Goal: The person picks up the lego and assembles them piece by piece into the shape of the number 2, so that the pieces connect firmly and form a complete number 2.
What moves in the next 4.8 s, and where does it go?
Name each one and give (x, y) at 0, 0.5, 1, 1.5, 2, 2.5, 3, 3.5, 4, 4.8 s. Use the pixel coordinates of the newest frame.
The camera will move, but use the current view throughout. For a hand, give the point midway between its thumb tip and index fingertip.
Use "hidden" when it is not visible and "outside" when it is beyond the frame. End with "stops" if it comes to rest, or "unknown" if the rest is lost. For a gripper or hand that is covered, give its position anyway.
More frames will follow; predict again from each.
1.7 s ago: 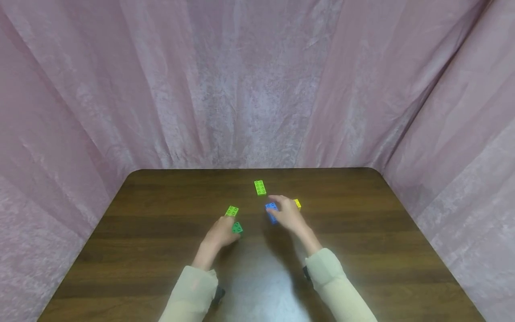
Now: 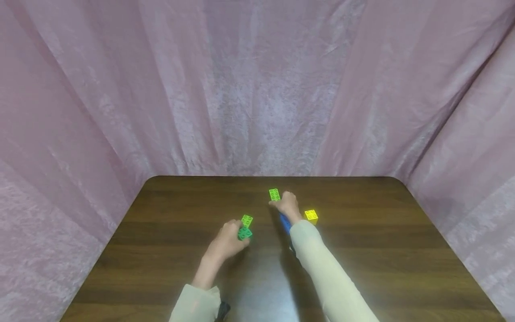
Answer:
dark green square brick: (245, 233) (244, 233) (243, 232) (244, 231) (244, 231) (242, 230) (243, 230) (243, 231) (250, 233) (258, 236)
lime green flat plate: (274, 195) (273, 195) (272, 194) (272, 189) (273, 184) (282, 190) (289, 208) (288, 231) (280, 246) (280, 253)
left hand: (244, 235) (243, 234) (242, 233) (244, 231) (243, 230) (242, 229) (243, 229) (243, 230) (251, 234) (260, 236)
right hand: (272, 201) (271, 202) (273, 200) (272, 192) (274, 188) (283, 195) (290, 213) (290, 233) (283, 246) (283, 253)

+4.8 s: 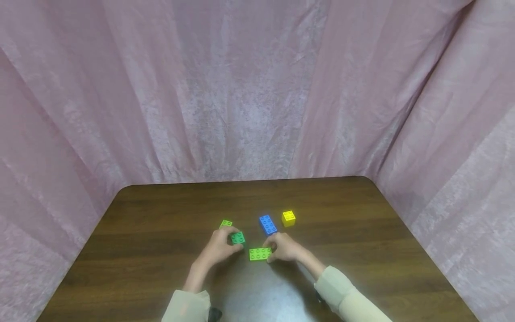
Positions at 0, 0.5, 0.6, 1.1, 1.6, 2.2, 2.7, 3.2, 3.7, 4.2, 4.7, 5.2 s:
dark green square brick: (237, 239) (246, 246) (248, 246) (252, 248) (254, 249) (256, 249) (257, 250) (258, 248) (258, 251) stops
left hand: (239, 240) (248, 247) (249, 247) (253, 249) (256, 250) (257, 250) (257, 250) (258, 248) (259, 247) (255, 219) (260, 216) (265, 221)

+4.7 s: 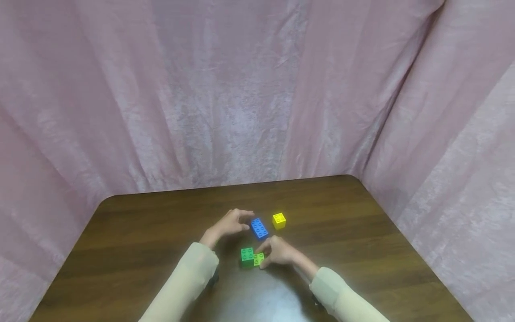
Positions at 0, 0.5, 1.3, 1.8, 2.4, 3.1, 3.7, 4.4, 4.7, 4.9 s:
blue rectangular brick: (259, 228) (260, 228) (260, 229) (254, 222) (254, 234) (255, 247) stops
left hand: (250, 220) (255, 224) (254, 226) (249, 221) (250, 232) (250, 245) (249, 248) stops

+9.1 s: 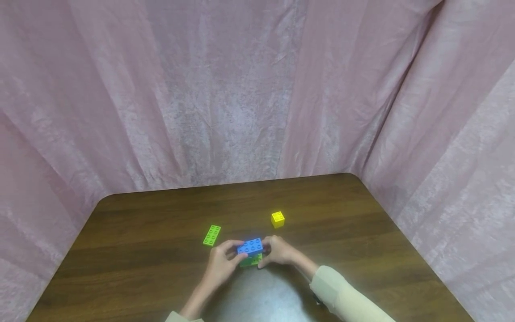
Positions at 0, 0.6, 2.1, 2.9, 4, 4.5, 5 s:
right hand: (255, 258) (255, 259) (256, 258) (266, 234) (278, 217) (275, 219) (272, 218)

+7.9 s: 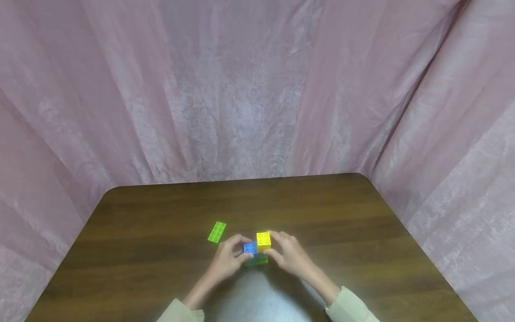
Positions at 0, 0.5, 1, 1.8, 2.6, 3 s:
right hand: (262, 241) (262, 242) (261, 243) (239, 211) (216, 222) (216, 225)

